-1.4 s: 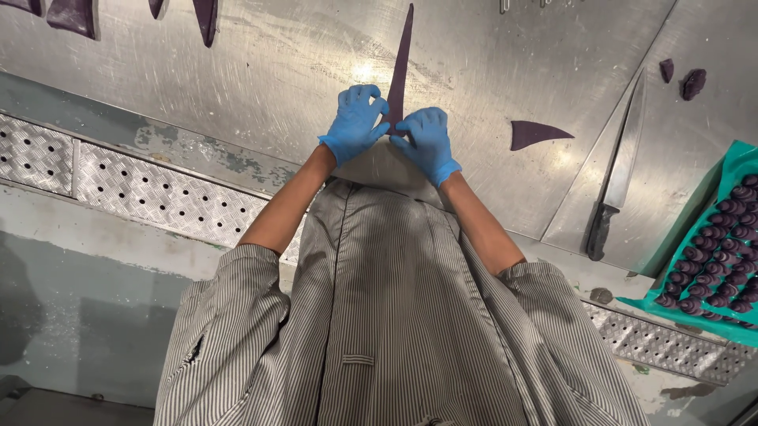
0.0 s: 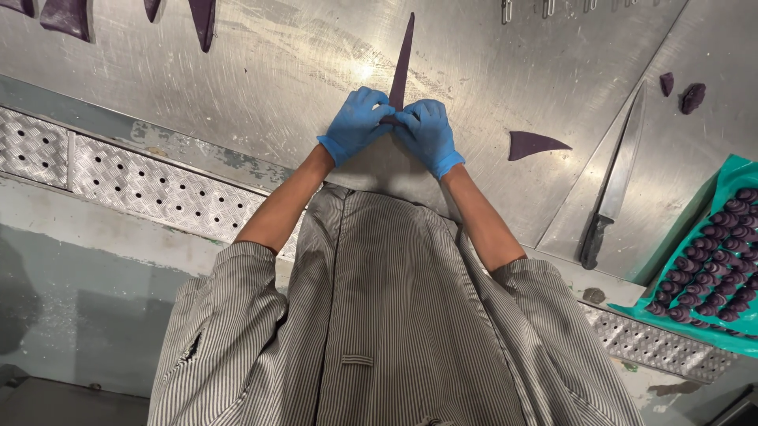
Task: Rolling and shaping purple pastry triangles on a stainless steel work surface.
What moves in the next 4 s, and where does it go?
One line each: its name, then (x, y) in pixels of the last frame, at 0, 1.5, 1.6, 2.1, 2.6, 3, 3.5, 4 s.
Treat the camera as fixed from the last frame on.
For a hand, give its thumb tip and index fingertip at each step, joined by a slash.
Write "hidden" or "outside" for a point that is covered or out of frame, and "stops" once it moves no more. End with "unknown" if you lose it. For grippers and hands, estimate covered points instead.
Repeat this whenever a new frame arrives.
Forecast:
purple pastry dough piece: (399, 85) (410, 95) (416, 104) (453, 152) (478, 185) (505, 203) (515, 210) (515, 208)
left hand: (391, 128)/(389, 116) (401, 99)/(408, 88) (414, 115)/(423, 98) (438, 161)/(455, 142) (468, 197)/(482, 172) (500, 217)/(509, 190) (502, 223)/(522, 200) (503, 214)/(521, 188)
right hand: (395, 128)/(397, 116) (407, 110)/(434, 58) (419, 111)/(435, 57) (462, 166)/(470, 109) (487, 201)/(501, 143) (514, 214)/(531, 157) (517, 220)/(545, 166) (526, 217)/(549, 166)

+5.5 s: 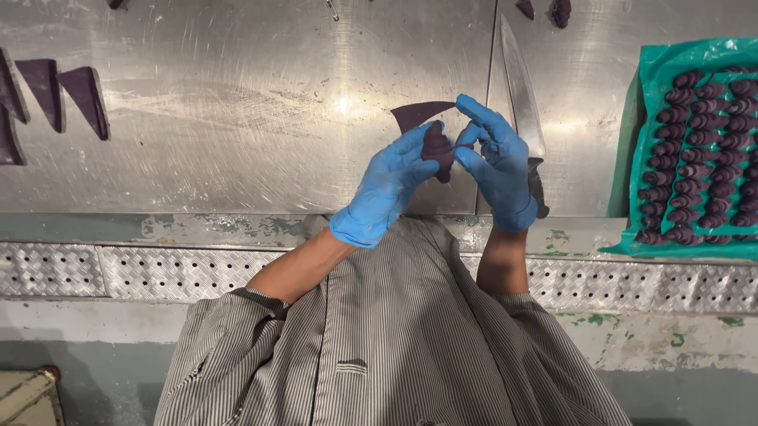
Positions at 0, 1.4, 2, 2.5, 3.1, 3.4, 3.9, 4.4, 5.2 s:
purple pastry dough piece: (438, 150) (639, 133) outside (752, 166) outside hidden hidden hidden hidden
purple pastry dough piece: (415, 115) (415, 115) (415, 115) (442, 93) (471, 78) (459, 132) (395, 168) (392, 157) (393, 135)
left hand: (431, 166)/(441, 128) (599, 123)/(605, 107) (418, 77)/(411, 46) (392, 111)/(396, 87) (428, 107)/(426, 83) (440, 157)/(439, 131) (392, 191)/(388, 178) (423, 211)/(406, 171) (433, 215)/(414, 177)
right hand: (457, 155)/(464, 100) (622, 142)/(620, 115) (753, 171)/(729, 182) (743, 163)/(733, 185) (555, 121)/(541, 116) (462, 127)/(438, 125) (398, 145)/(391, 141) (394, 138)/(388, 135) (387, 75)/(381, 77)

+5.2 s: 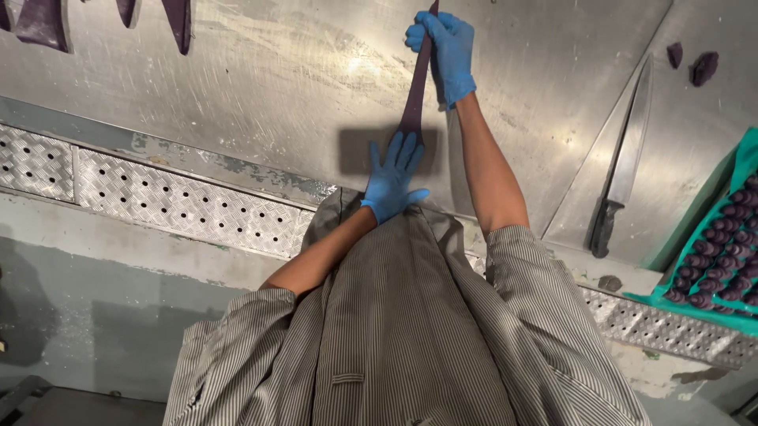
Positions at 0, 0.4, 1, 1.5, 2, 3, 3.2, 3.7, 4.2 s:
purple pastry dough piece: (416, 95) (418, 83) (417, 97) (403, 96) stops
left hand: (428, 191)/(419, 146) (432, 190)/(421, 144) (399, 169)/(395, 129) (378, 139)/(381, 126) (383, 129)/(378, 122) (384, 141)/(385, 127) (389, 137)/(385, 128) (389, 131)/(386, 119) (391, 134)/(388, 129)
right hand: (426, 17)/(417, 17) outside (429, 111)/(434, 88) (417, 145)/(418, 136) (408, 134)/(411, 132) (402, 141)/(405, 129) (397, 137)/(406, 130) (399, 140)/(400, 131) (396, 133)/(399, 125)

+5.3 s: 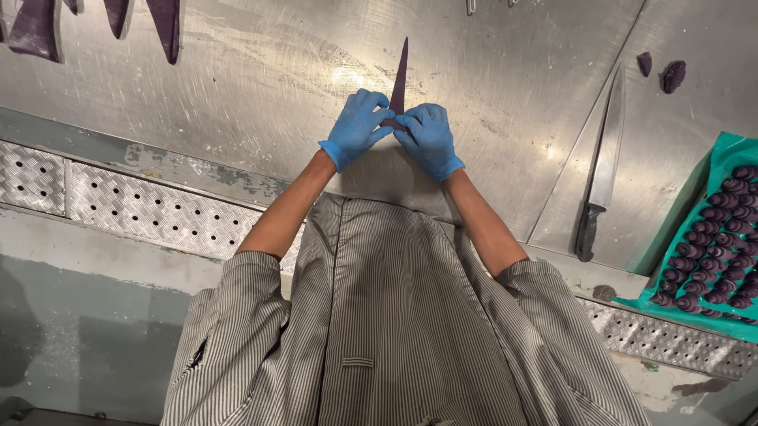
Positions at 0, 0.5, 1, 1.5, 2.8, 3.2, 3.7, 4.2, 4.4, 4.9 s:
purple pastry dough piece: (397, 104) (397, 110) (395, 108) (393, 100) (578, 201) (608, 212) (617, 213) (622, 217) (625, 215) (629, 218)
left hand: (392, 131)/(390, 118) (394, 126)/(391, 111) (392, 125)/(397, 103) (392, 109)/(406, 80) (563, 211)/(575, 187) (593, 215)/(598, 191) (603, 218)/(611, 195) (611, 221)/(618, 200) (621, 231)/(631, 201) (617, 227)/(627, 200)
right hand: (396, 133)/(399, 119) (397, 127)/(401, 109) (396, 118)/(400, 103) (399, 110)/(409, 89) (581, 220)/(623, 179) (622, 228)/(655, 189) (623, 230)/(668, 197) (639, 230)/(680, 195) (635, 230)/(674, 194) (644, 234)/(678, 198)

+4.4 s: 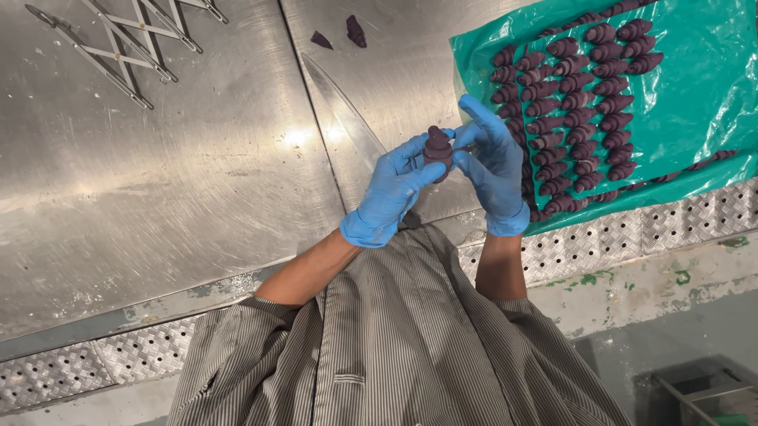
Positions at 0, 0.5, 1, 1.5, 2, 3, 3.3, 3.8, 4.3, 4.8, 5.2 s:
purple pastry dough piece: (438, 151) (442, 152) (469, 150) (606, 117) hidden hidden hidden hidden hidden hidden hidden
purple pastry dough piece: hidden hidden hidden hidden hidden (106, 58) (125, 66) (268, 159) (287, 170) (291, 171) (301, 169)
purple pastry dough piece: hidden hidden hidden hidden hidden (111, 57) (132, 64) (281, 155) (301, 164) (306, 162) (347, 135)
left hand: (440, 168)/(445, 133) (434, 167)/(439, 135) (448, 152)/(461, 124) (454, 133)/(453, 90) (304, 147)/(306, 137) (100, 65)/(98, 83) (121, 72)/(101, 75) (272, 170)/(240, 132) (274, 180)/(264, 145) (286, 178)/(276, 162) (299, 182)/(283, 177)
right hand: (452, 159)/(469, 104) (456, 159)/(472, 105) (483, 160)/(493, 110) (603, 127)/(587, 136) (647, 109)/(651, 131) (365, 162)/(369, 145) (369, 157)/(375, 143) (271, 165)/(275, 152) (301, 166)/(295, 157) (301, 169)/(294, 158) (355, 131)/(342, 132)

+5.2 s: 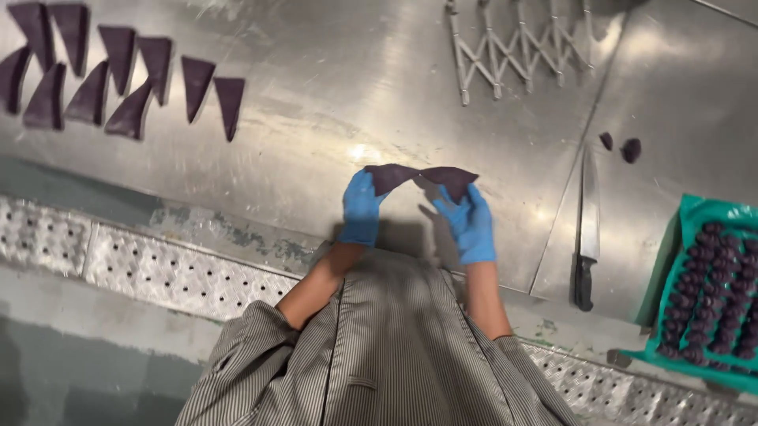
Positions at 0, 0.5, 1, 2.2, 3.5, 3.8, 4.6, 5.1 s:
purple pastry dough piece: (388, 178) (391, 184) (384, 191) (393, 164) (388, 171) (385, 171) (379, 165) (380, 165)
purple pastry dough piece: (451, 181) (513, 199) stops
left hand: (379, 186)/(369, 173) (376, 189)/(377, 175) (373, 204)/(371, 198) (412, 245)/(399, 210) (371, 211)/(371, 199) (367, 205)/(363, 204) (367, 189)/(363, 180) (375, 204)/(368, 195)
right hand: (471, 185)/(459, 178) (447, 212)/(458, 211) (395, 173)/(384, 173) (394, 104)/(389, 107) (398, 214)/(398, 199) (398, 211)/(396, 201) (395, 194)/(396, 191) (383, 204)/(385, 193)

